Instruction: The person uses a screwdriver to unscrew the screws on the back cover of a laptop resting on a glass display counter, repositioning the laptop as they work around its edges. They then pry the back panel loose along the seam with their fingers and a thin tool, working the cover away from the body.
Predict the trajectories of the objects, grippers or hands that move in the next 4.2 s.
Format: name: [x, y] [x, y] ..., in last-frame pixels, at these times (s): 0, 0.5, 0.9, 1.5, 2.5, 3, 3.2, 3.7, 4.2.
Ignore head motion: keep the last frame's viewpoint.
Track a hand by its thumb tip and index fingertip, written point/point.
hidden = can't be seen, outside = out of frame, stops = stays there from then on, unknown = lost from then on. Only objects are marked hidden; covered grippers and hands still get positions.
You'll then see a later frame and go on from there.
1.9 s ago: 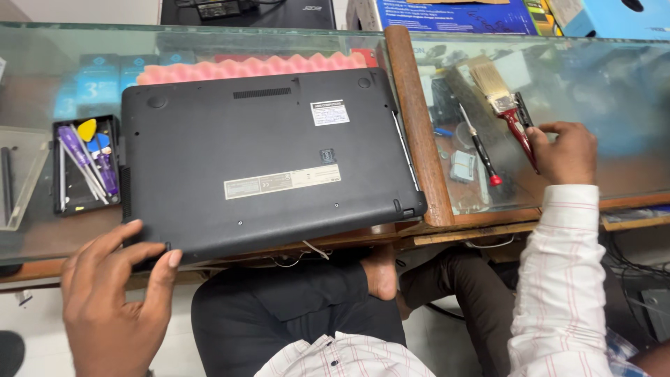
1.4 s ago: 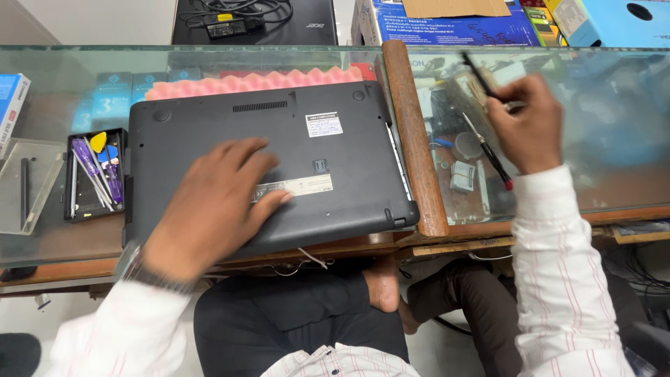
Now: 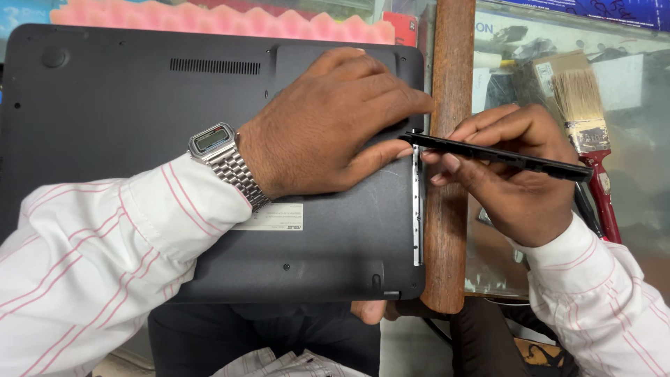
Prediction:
black plastic drive bezel strip: [496, 156] [494, 163] [463, 201] [430, 200] [437, 196] [423, 197] stops
left hand: [407, 160]/[426, 107] [411, 157]/[413, 127] [409, 141]/[418, 131] [405, 132]/[415, 101] [395, 128]/[407, 105] [396, 127]/[410, 107] [404, 133]/[413, 113] [412, 154]/[412, 133] [414, 157]/[406, 131]
right hand: [453, 155]/[477, 136] [474, 169]/[464, 142] [469, 171]/[444, 140] [445, 179]/[432, 130] [455, 172]/[437, 136] [444, 172]/[433, 141] [439, 174]/[432, 143] [434, 174]/[427, 138] [435, 192]/[426, 138]

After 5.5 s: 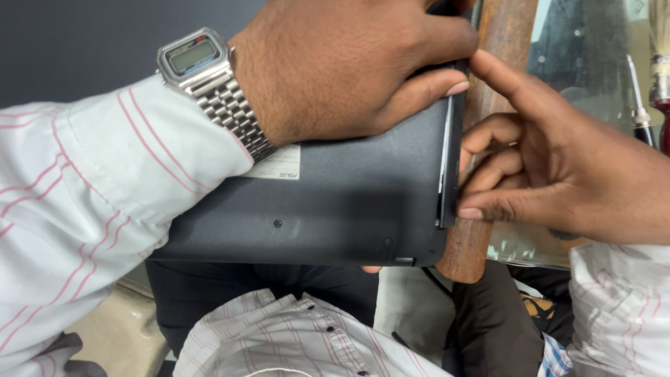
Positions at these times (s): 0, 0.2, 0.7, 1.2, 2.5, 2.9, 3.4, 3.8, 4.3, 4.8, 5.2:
black plastic drive bezel strip: [453, 147] [451, 150] [453, 152] [452, 152] [458, 159] [460, 157] [460, 158] [454, 160] [449, 153] [454, 134] [454, 136]
left hand: [453, 89]/[443, 56] [457, 92]/[444, 66] [464, 88]/[441, 65] [465, 94]/[440, 68] [467, 111]/[452, 74] [472, 102]/[459, 68] [468, 102]/[460, 69] [465, 102]/[452, 75] [449, 98]/[444, 62] [444, 81]/[465, 19] [447, 82]/[475, 10]
right hand: [484, 203]/[470, 54] [484, 215]/[473, 61] [474, 232]/[467, 66] [464, 231]/[470, 80] [475, 233]/[471, 102] [477, 228]/[469, 101] [478, 229]/[468, 101] [465, 226]/[466, 104] [462, 235]/[471, 105] [464, 244]/[501, 54] [467, 243]/[507, 48]

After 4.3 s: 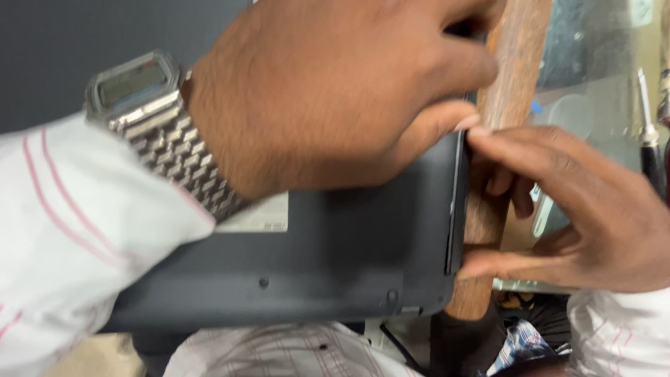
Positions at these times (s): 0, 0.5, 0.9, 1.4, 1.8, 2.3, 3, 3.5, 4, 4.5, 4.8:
black plastic drive bezel strip: [460, 191] [466, 170] [467, 173] [476, 180] [488, 176] [507, 171] [477, 179] [471, 184] stops
left hand: [465, 136]/[457, 91] [458, 114]/[488, 44] [460, 113]/[501, 34] [465, 118]/[508, 32] [485, 102]/[532, 19] [471, 104]/[517, 27] [477, 102]/[504, 73] [460, 111]/[472, 84] [461, 109]/[467, 87] [447, 109]/[459, 85] [458, 116]/[461, 83]
right hand: [469, 272]/[483, 134] [472, 282]/[521, 79] [476, 281]/[531, 75] [489, 287]/[559, 75] [491, 286]/[539, 69] [488, 281]/[587, 66] [473, 284]/[522, 93] [475, 277]/[476, 131] [465, 283]/[462, 136] [470, 283]/[460, 154] [479, 280]/[452, 180]

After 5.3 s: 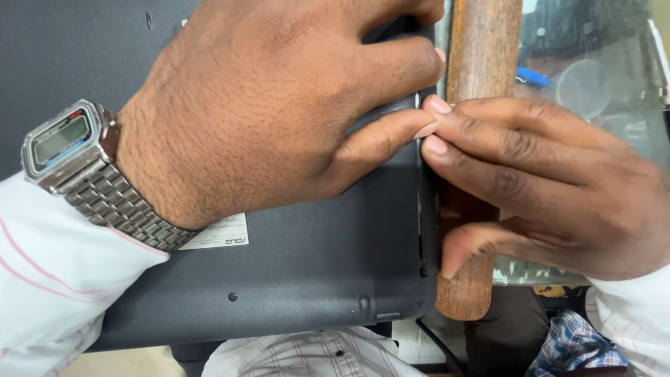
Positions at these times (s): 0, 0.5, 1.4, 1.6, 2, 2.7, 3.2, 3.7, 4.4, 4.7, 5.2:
black plastic drive bezel strip: [429, 184] [429, 185] [427, 182] [429, 181] [430, 184] [429, 189] [429, 191] [431, 208] [428, 223] [430, 239] hidden
left hand: [414, 126]/[397, 85] [438, 129]/[423, 69] [411, 122]/[415, 59] [420, 121]/[411, 83] [416, 131]/[422, 95] [412, 148]/[425, 108] [386, 149]/[427, 116] [416, 177]/[446, 132] [418, 170]/[431, 125] [427, 221]/[440, 178] [426, 258]/[440, 215]
right hand: [446, 269]/[419, 147] [447, 268]/[432, 148] [447, 262]/[422, 163] [448, 261]/[431, 154] [448, 243]/[448, 119] [450, 253]/[442, 131] [444, 274]/[442, 124] [401, 305]/[454, 206] [349, 335]/[445, 253] [356, 320]/[444, 245] [358, 324]/[436, 251]

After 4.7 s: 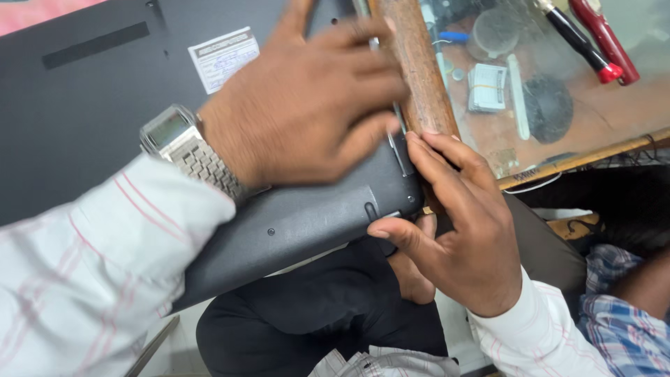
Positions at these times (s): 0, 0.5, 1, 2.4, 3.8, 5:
black plastic drive bezel strip: [405, 147] hidden hidden [400, 126] [386, 113] [387, 112]
left hand: [391, 122]/[393, 96] [402, 150]/[406, 128] [411, 121]/[400, 115] [365, 51]/[370, 38] unknown
right hand: [373, 229]/[415, 144] [377, 237]/[412, 151] [389, 233]/[412, 153] [358, 166]/[388, 78] [384, 225]/[410, 151] [375, 229]/[387, 91]

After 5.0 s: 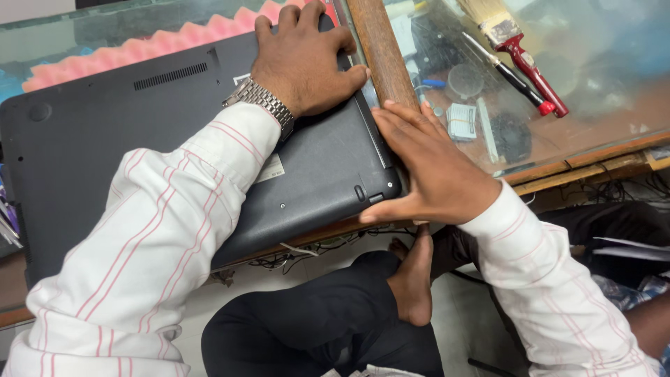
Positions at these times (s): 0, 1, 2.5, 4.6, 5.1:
left hand: [361, 78]/[346, 51] [361, 73]/[347, 37] [389, 138]/[372, 129] unknown
right hand: [365, 219]/[375, 113] [372, 112]/[378, 118] [398, 76]/[393, 80] outside outside

